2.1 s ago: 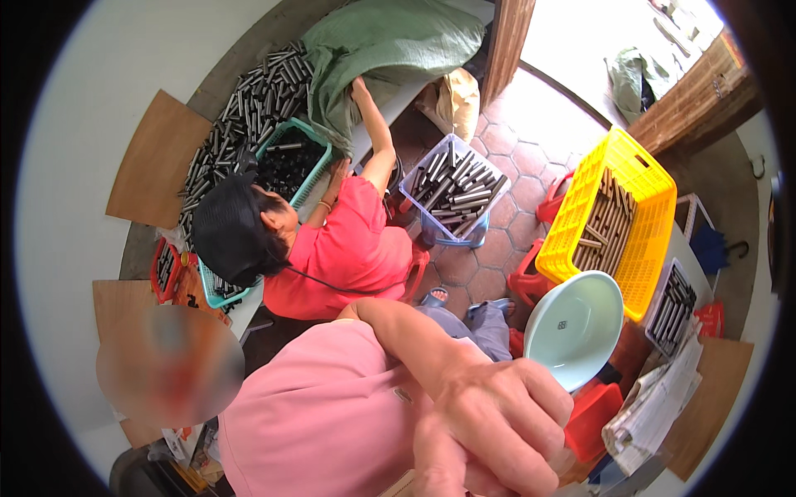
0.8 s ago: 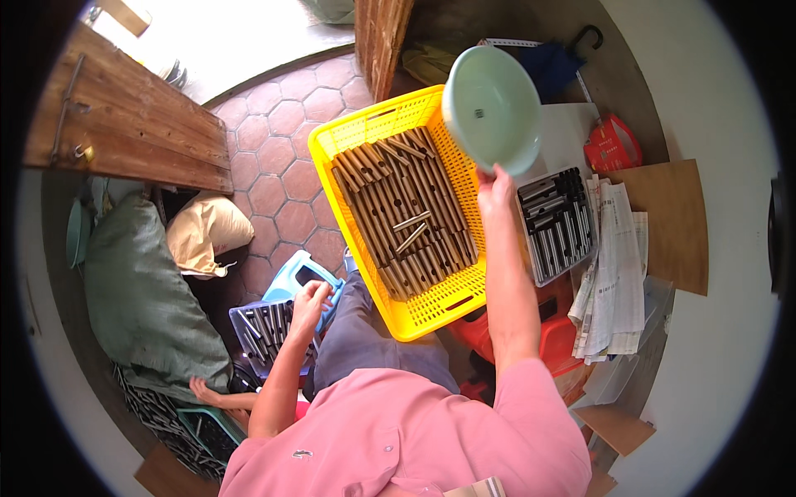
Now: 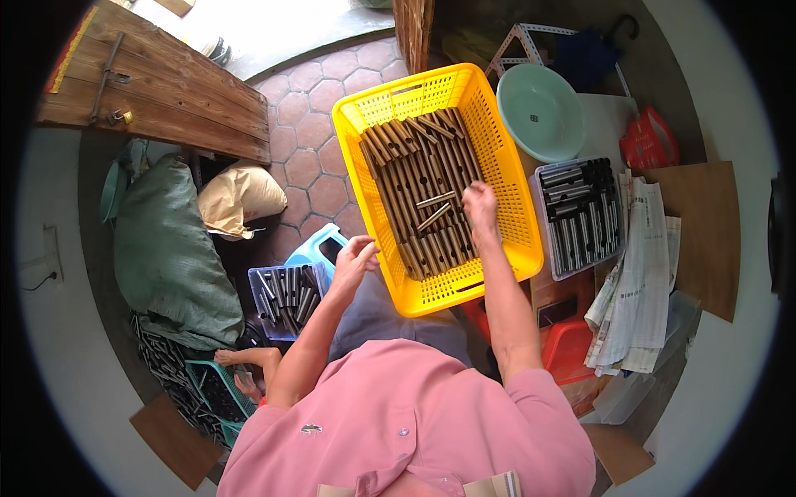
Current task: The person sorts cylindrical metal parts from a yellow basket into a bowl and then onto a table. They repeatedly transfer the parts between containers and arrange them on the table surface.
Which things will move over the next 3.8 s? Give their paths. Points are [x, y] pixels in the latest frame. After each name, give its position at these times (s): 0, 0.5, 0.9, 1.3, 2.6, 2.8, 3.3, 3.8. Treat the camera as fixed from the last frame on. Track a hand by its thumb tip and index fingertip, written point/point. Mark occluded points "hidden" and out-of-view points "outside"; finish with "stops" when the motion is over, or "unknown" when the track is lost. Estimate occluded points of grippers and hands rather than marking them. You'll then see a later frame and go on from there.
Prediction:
bunch of metal tubes: [410, 134] [410, 134] [405, 133] [398, 138] [535, 114] [531, 117] [531, 124] [531, 124]
left hand: [373, 244]/[374, 240] [393, 163]/[362, 173] [392, 144]/[359, 158] [391, 141]/[375, 148] [527, 93]/[529, 111] [527, 92]/[527, 110] [434, 181]/[437, 157] [441, 221]/[441, 198]
right hand: [468, 191]/[472, 184] [449, 181]/[460, 169] [430, 139]/[451, 125] [405, 145]/[419, 138] [540, 98]/[531, 103] [531, 107]/[529, 113] [471, 212]/[477, 208] [466, 244]/[471, 239]

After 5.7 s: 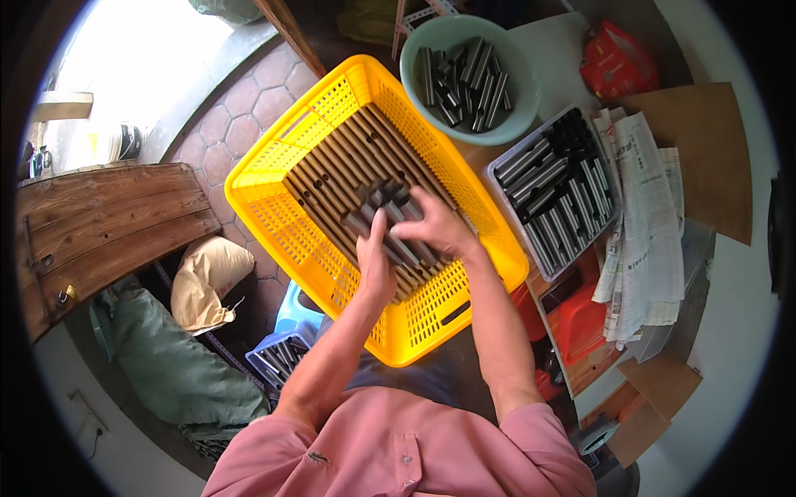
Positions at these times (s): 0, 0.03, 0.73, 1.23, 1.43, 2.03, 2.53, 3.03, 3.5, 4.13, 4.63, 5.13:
bunch of metal tubes: [391, 224] [396, 209] [467, 90] hidden hidden hidden hidden hidden hidden hidden hidden hidden
bunch of metal tubes: hidden hidden [422, 251] [425, 267] [428, 263] [414, 269] [414, 277] [404, 232] [492, 80] [490, 93] [504, 85] hidden
left hand: [380, 211]/[389, 205] [384, 195]/[393, 189] [424, 119]/[412, 110] [396, 277]/[386, 294] [401, 271]/[374, 293] [404, 266]/[388, 273] [398, 267]/[408, 272] [392, 226]/[393, 220] [486, 70]/[454, 66] [454, 55]/[425, 27] [451, 50]/[436, 28] [404, 60]/[398, 48]
right hand: [400, 228]/[396, 201] [405, 215]/[402, 185] [492, 75]/[512, 63] [447, 244]/[463, 227] [450, 243]/[469, 223] [424, 270]/[426, 254] [414, 265]/[414, 265] [415, 239]/[413, 210] [500, 81]/[502, 77] [501, 97]/[529, 102] [515, 96]/[530, 94] [513, 103]/[537, 108]

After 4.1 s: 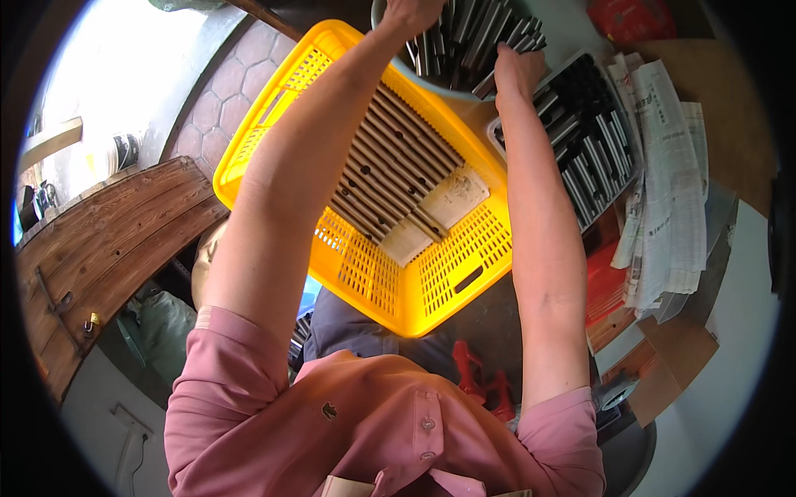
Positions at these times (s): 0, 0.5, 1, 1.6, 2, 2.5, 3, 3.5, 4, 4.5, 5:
pale green plastic bowl: [454, 35] [463, 27] [462, 31] [470, 26] [448, 9] [398, 141] [413, 350] [419, 404] [427, 411] [452, 414] [468, 442]
bunch of metal tubes: [488, 43] [503, 34] hidden hidden hidden hidden hidden hidden hidden hidden hidden
left hand: [443, 3]/outside outside [386, 14]/[378, 2] [406, 22]/[407, 19] [366, 17]/[369, 16] [333, 193]/[334, 181] [393, 351]/[394, 341] [424, 389]/[430, 386] [450, 401]/[442, 394] [491, 403]/[485, 401] [498, 416]/[493, 415]
right hand: [502, 46]/[536, 51] [518, 45]/[536, 42] [516, 52]/[545, 57] [522, 38]/[547, 39] [507, 24]/[542, 12] [462, 165]/[484, 118] [430, 387]/[411, 393] [421, 440]/[404, 444] [397, 437]/[381, 439] [462, 434]/[456, 440] [447, 467]/[444, 470]

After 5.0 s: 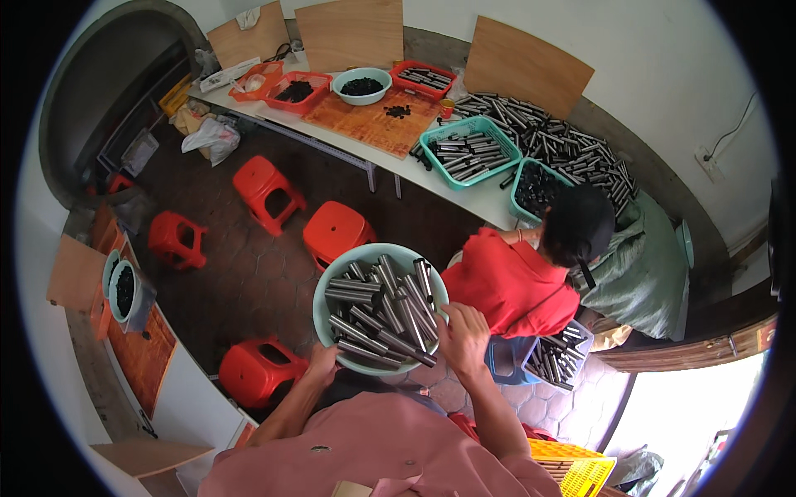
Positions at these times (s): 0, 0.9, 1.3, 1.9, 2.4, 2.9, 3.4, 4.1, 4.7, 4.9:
pale green plastic bowl: [381, 308] [443, 116] [512, 89] [556, 90] [579, 85] [572, 78] [398, 125] [471, 424] [529, 478] [543, 475]
left hand: [342, 345]/[346, 338] [414, 137]/[417, 136] [492, 107]/[492, 109] [510, 92]/[510, 99] [366, 161]/[365, 167] [370, 174]/[372, 178] [332, 216]/[336, 217] [415, 313]/[418, 315] [534, 428]/[518, 432] [534, 435]/[530, 435]
right hand: [441, 317]/[446, 309] [417, 167]/[428, 152] [501, 114]/[511, 106] [571, 92]/[577, 98] [610, 91]/[610, 99] [598, 119]/[594, 117] [453, 155]/[447, 159] [458, 450]/[468, 452] [491, 467]/[497, 468] [512, 466]/[518, 467]

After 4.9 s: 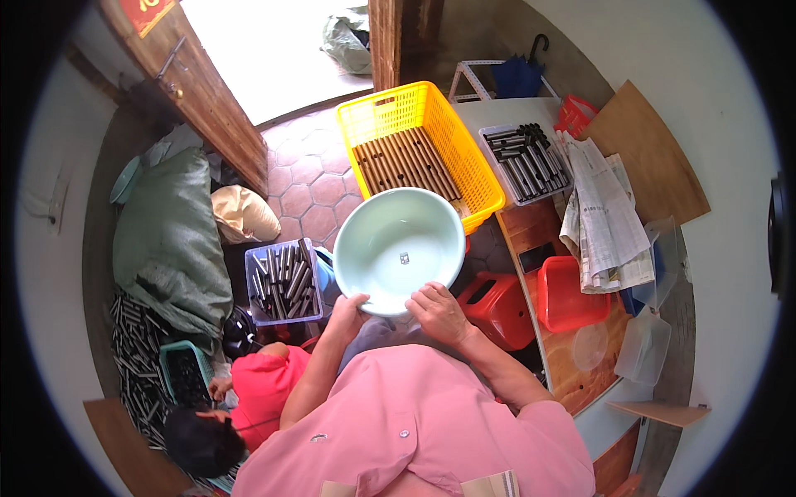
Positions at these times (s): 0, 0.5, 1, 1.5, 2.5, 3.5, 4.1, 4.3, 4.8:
pale green plastic bowl: [399, 251] [326, 148] [430, 93] [482, 123] stops
pair of metal tubes: hidden [425, 227] [425, 227] [425, 220] [419, 183] [484, 115] stops
bunch of metal tubes: hidden hidden hidden hidden [426, 175] [420, 209] [406, 213] [409, 213] [415, 211]
left hand: [367, 292]/[371, 284] [306, 196]/[305, 195] [404, 118]/[402, 118] [460, 112]/[454, 113] [344, 136]/[343, 122] [390, 229]/[367, 236] [395, 211]/[385, 223] [405, 209]/[398, 219] [408, 200]/[411, 211]
right hand: [413, 311]/[410, 304] [484, 255]/[493, 242] [540, 133]/[555, 105] [427, 222]/[435, 217] [426, 179]/[434, 179] [441, 197]/[452, 187] [427, 205]/[447, 202] [414, 211]/[426, 213] [420, 201]/[417, 212]

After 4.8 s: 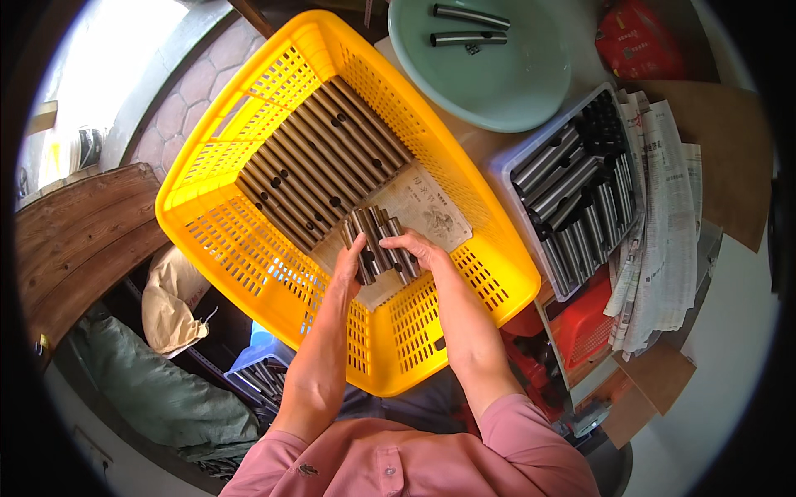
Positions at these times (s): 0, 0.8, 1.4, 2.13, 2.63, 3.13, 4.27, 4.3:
bunch of metal tubes: [379, 245] [488, 64] [481, 60] [481, 60] [481, 60] [481, 60] hidden hidden
bunch of metal tubes: [348, 186] [348, 186] [340, 182] [336, 194] [313, 209] [326, 193] [499, 62] [499, 62]
left hand: [362, 234]/[372, 235] [529, 46]/[485, 40] [314, 210]/[289, 218] [317, 198]/[306, 221] [314, 203]/[329, 210] [320, 190]/[330, 184] [342, 80]/[333, 61] [328, 98]/[318, 79]
right hand: [383, 244]/[381, 238] [518, 46]/[496, 45] [369, 164]/[381, 140] [352, 186]/[375, 164] [322, 215]/[322, 204] [335, 223]/[351, 181] [496, 77]/[523, 91] [492, 77]/[519, 89]

